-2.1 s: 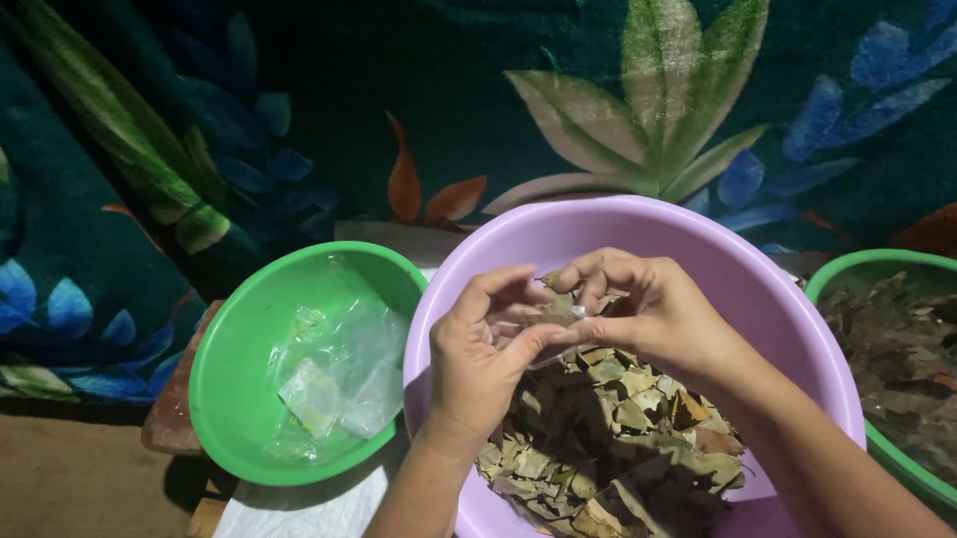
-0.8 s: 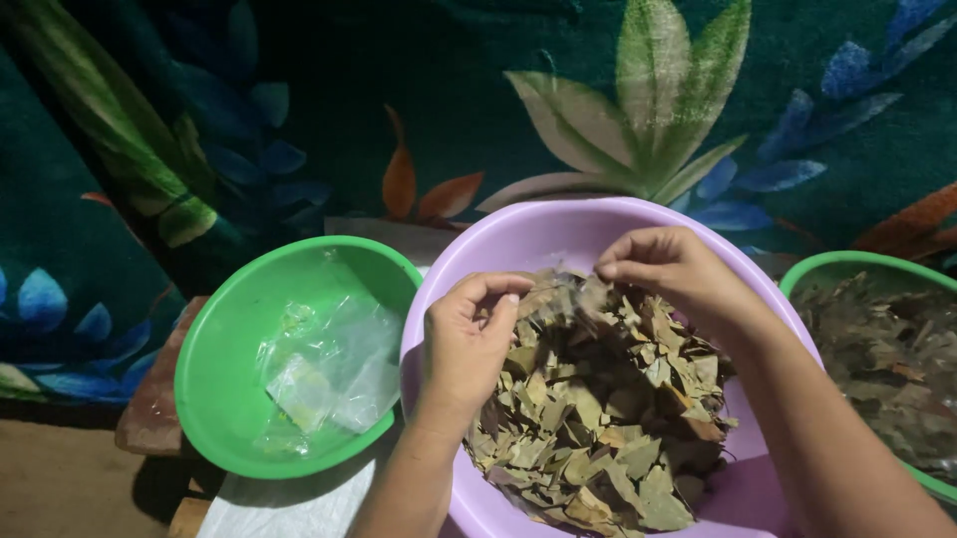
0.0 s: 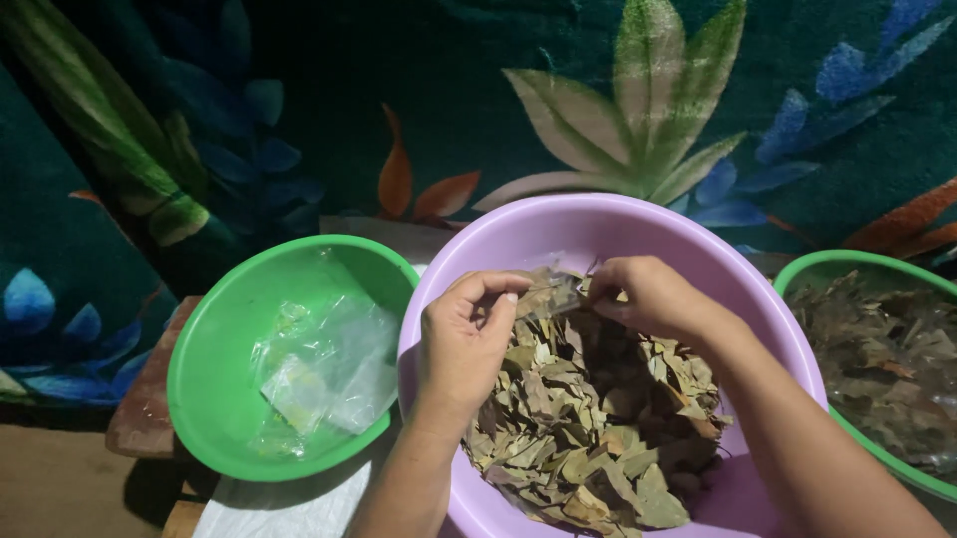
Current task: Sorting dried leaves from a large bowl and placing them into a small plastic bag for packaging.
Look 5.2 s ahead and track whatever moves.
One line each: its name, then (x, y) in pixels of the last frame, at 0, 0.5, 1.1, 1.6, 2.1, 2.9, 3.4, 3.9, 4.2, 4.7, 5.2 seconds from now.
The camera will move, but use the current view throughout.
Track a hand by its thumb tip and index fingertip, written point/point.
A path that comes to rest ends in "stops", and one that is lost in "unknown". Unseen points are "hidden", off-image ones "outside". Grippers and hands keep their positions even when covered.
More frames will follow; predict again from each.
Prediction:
small clear plastic bag: (547, 296) (538, 303) (549, 309) (556, 302) (542, 305) (521, 301) (533, 305) (545, 311) (548, 311) (548, 314) (553, 324)
dried leaf piece: hidden (580, 321) (573, 307) (593, 289) (607, 261) (591, 266) (586, 282) (599, 300) (601, 302) (603, 314) (592, 316)
left hand: (509, 302)/(529, 287) (559, 316)/(544, 293) (564, 319)/(561, 310) (550, 315)/(555, 304) (538, 306)/(510, 250) (511, 284)/(494, 262) (514, 286)/(511, 289) (525, 295)/(524, 299) (530, 299)/(527, 286) (530, 298)/(530, 291) (539, 305)/(537, 302)
right hand: (596, 307)/(588, 301) (596, 330)/(590, 337) (568, 326)/(572, 322) (595, 301)/(598, 293) (614, 271)/(608, 262) (601, 269)/(596, 266) (595, 289)/(601, 312) (601, 305)/(637, 329) (605, 305)/(638, 329) (607, 316)/(644, 335) (593, 317)/(627, 338)

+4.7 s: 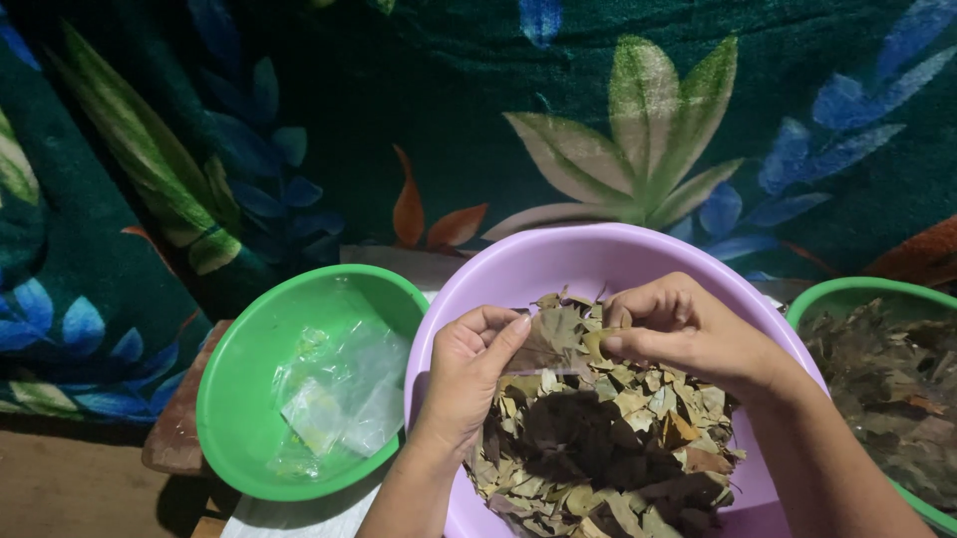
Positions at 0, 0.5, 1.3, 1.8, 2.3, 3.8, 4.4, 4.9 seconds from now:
small clear plastic bag: (547, 341) (552, 351) (551, 377) (551, 378) (553, 375) (558, 355) (546, 340) (548, 350)
dried leaf piece: (597, 342) (587, 344) (566, 350) (560, 360) hidden hidden hidden hidden
left hand: (529, 325)/(530, 319) (539, 332)/(536, 329) (580, 381)/(571, 347) (573, 367)/(578, 356) (579, 378)/(565, 344) (556, 365)/(560, 353) (545, 346)/(551, 334) (562, 363)/(557, 336)
right hand: (600, 344)/(638, 363) (588, 345)/(622, 367) (561, 359)/(579, 345) (564, 365)/(578, 346) (565, 356)/(569, 353) (610, 343)/(599, 330) (610, 372)/(602, 366) (583, 310)/(562, 297)

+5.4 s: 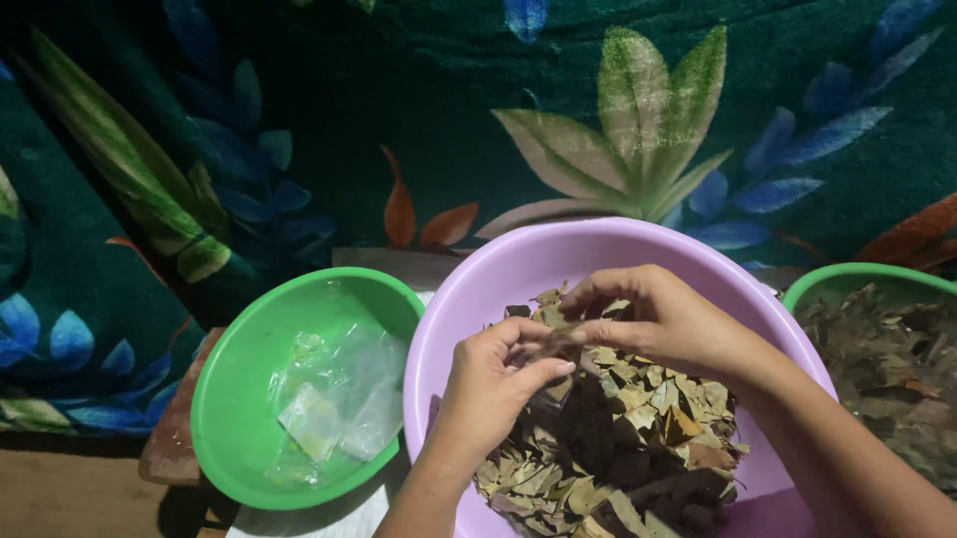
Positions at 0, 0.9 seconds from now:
small clear plastic bag: (547, 371) (561, 392)
left hand: (572, 369)/(563, 341) (574, 376)/(574, 314)
right hand: (571, 337)/(560, 317) (582, 339)/(585, 337)

